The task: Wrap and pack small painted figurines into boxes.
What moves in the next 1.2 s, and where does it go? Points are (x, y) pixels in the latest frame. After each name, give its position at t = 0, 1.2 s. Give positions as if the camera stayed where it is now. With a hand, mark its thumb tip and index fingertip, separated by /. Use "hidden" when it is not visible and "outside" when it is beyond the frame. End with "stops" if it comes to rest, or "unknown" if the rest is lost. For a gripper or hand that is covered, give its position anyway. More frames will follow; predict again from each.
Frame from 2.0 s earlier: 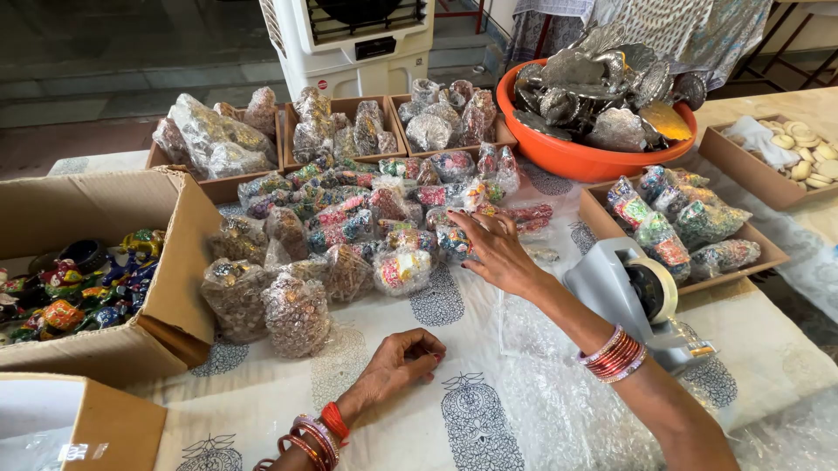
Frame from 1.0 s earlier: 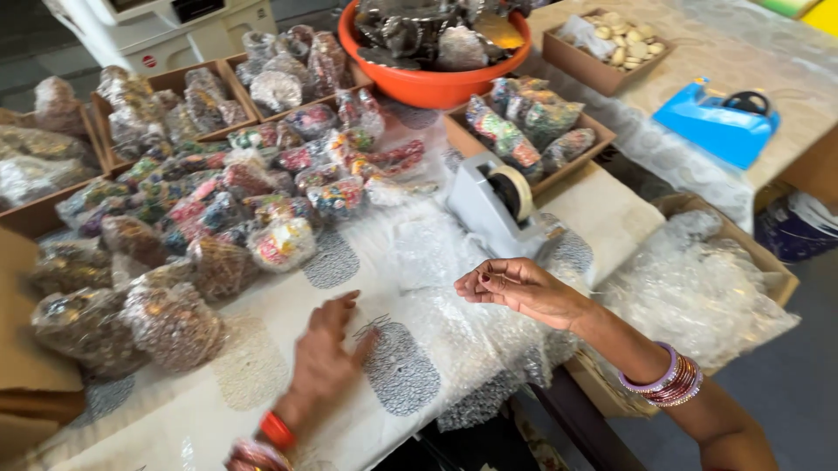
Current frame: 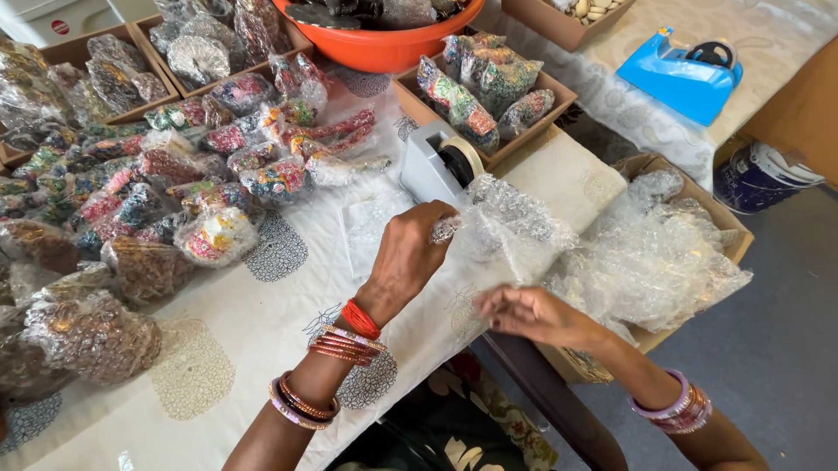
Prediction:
clear bubble wrap sheet: (504, 225) (483, 343)
left hand: (444, 238)/(453, 212) (418, 450)/(432, 377)
right hand: (497, 331)/(480, 311) (556, 376)/(528, 363)

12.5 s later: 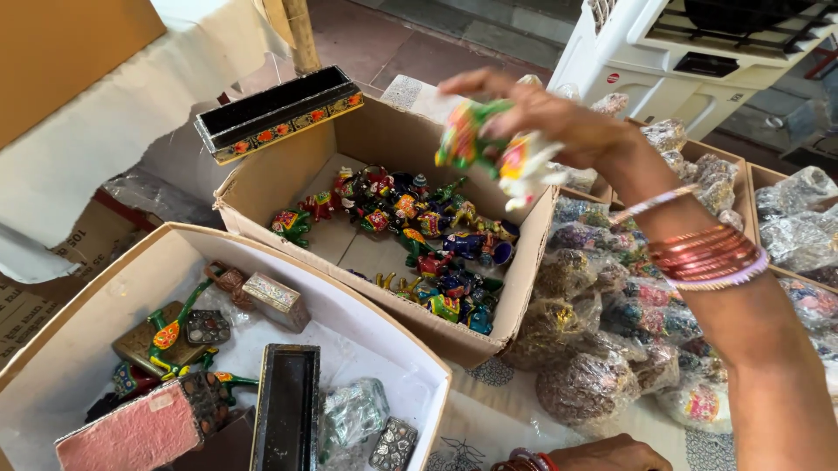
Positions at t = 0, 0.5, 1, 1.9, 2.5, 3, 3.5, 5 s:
green painted camel figurine: (466, 135) (496, 148) (520, 212) outside outside stops
white painted elephant figurine: (526, 167) (534, 203) (601, 314) outside outside outside outside hidden
right hand: (488, 161)/(441, 118) (531, 135)/(492, 129) (585, 240)/(537, 195) outside outside outside outside outside

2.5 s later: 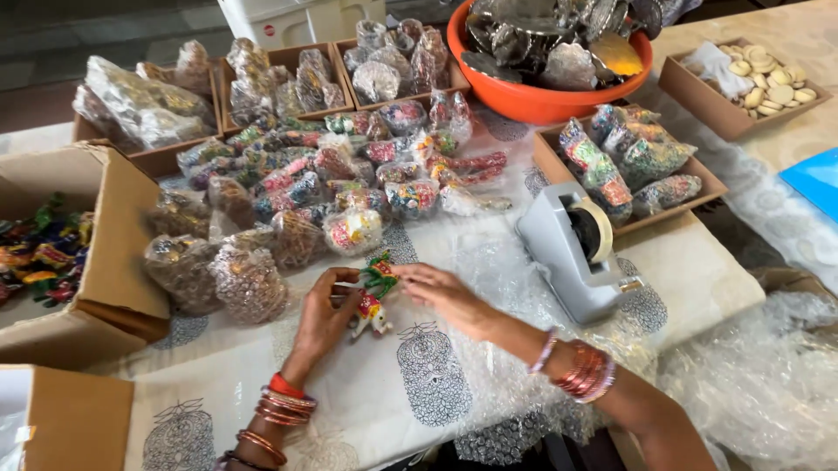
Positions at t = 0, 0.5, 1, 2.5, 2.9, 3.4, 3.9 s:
clear bubble wrap sheet: (534, 373) (581, 351) (593, 344) (595, 365) stops
folded white cloth: (495, 268) (495, 268) (495, 268) (382, 254) (384, 255) (387, 251) (420, 259)
left hand: (362, 294)/(358, 275) (374, 311)/(366, 285) (383, 321)/(364, 273) (359, 264)/(393, 248) (369, 275)/(377, 235) (397, 286)/(386, 249) (408, 282)/(411, 252)
right hand: (410, 282)/(397, 269) (513, 367)/(480, 331) (523, 345)/(487, 306) (390, 288)/(382, 243) (394, 297)/(394, 243) (404, 289)/(393, 241) (422, 265)/(406, 228)

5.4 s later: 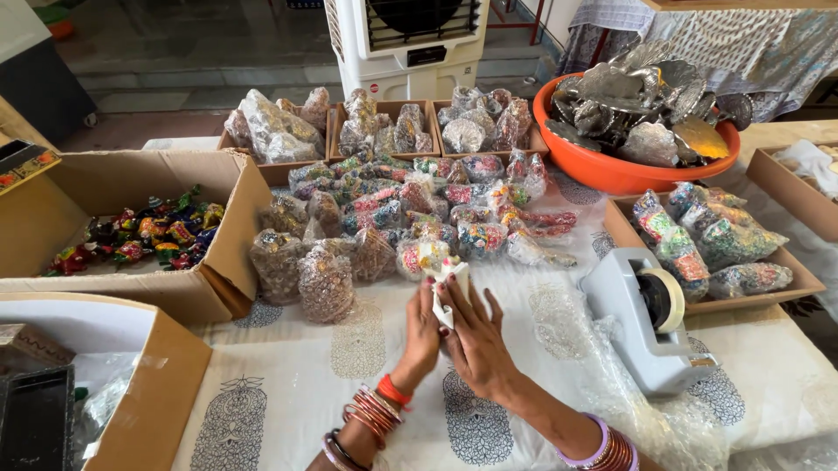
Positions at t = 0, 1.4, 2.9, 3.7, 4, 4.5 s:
white painted elephant figurine: (437, 301) (454, 292) hidden hidden (466, 306) (461, 308)
folded white cloth: (449, 293) (470, 292) (453, 298) (444, 303) (487, 282) (473, 284)
left hand: (431, 290)/(446, 279) (455, 304)/(454, 273) (437, 289)/(458, 280) (427, 286)/(454, 276) (456, 298)/(471, 291) (450, 294)/(464, 282)
right hand: (453, 325)/(450, 284) (481, 305)/(477, 270) (457, 325)/(459, 274) (447, 336)/(454, 282) (480, 305)/(490, 265) (478, 304)/(479, 263)

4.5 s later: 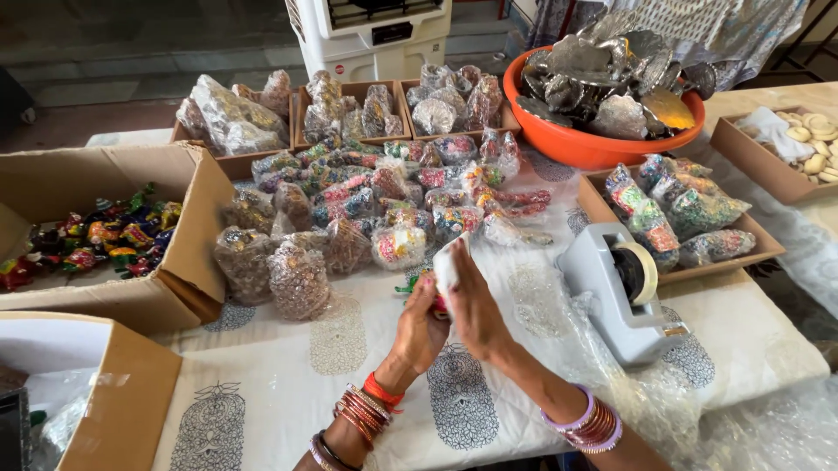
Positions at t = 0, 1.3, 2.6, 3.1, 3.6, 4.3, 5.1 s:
white painted elephant figurine: (439, 296) (442, 277) (443, 272) (446, 280) (446, 273) (423, 260) (421, 258)
folded white cloth: (448, 272) (458, 280) (463, 286) (465, 273) (467, 282) (454, 301) (452, 309)
left hand: (427, 283)/(441, 270) (435, 290)/(443, 268) (442, 289)/(442, 262) (446, 292)/(444, 270) (442, 291)/(436, 265) (430, 284)/(421, 260) (433, 284)/(424, 259)
right hand: (454, 292)/(453, 250) (454, 304)/(465, 264) (455, 295)/(468, 251) (459, 291)/(465, 248) (464, 292)/(469, 253) (458, 305)/(465, 259) (471, 301)/(468, 261)

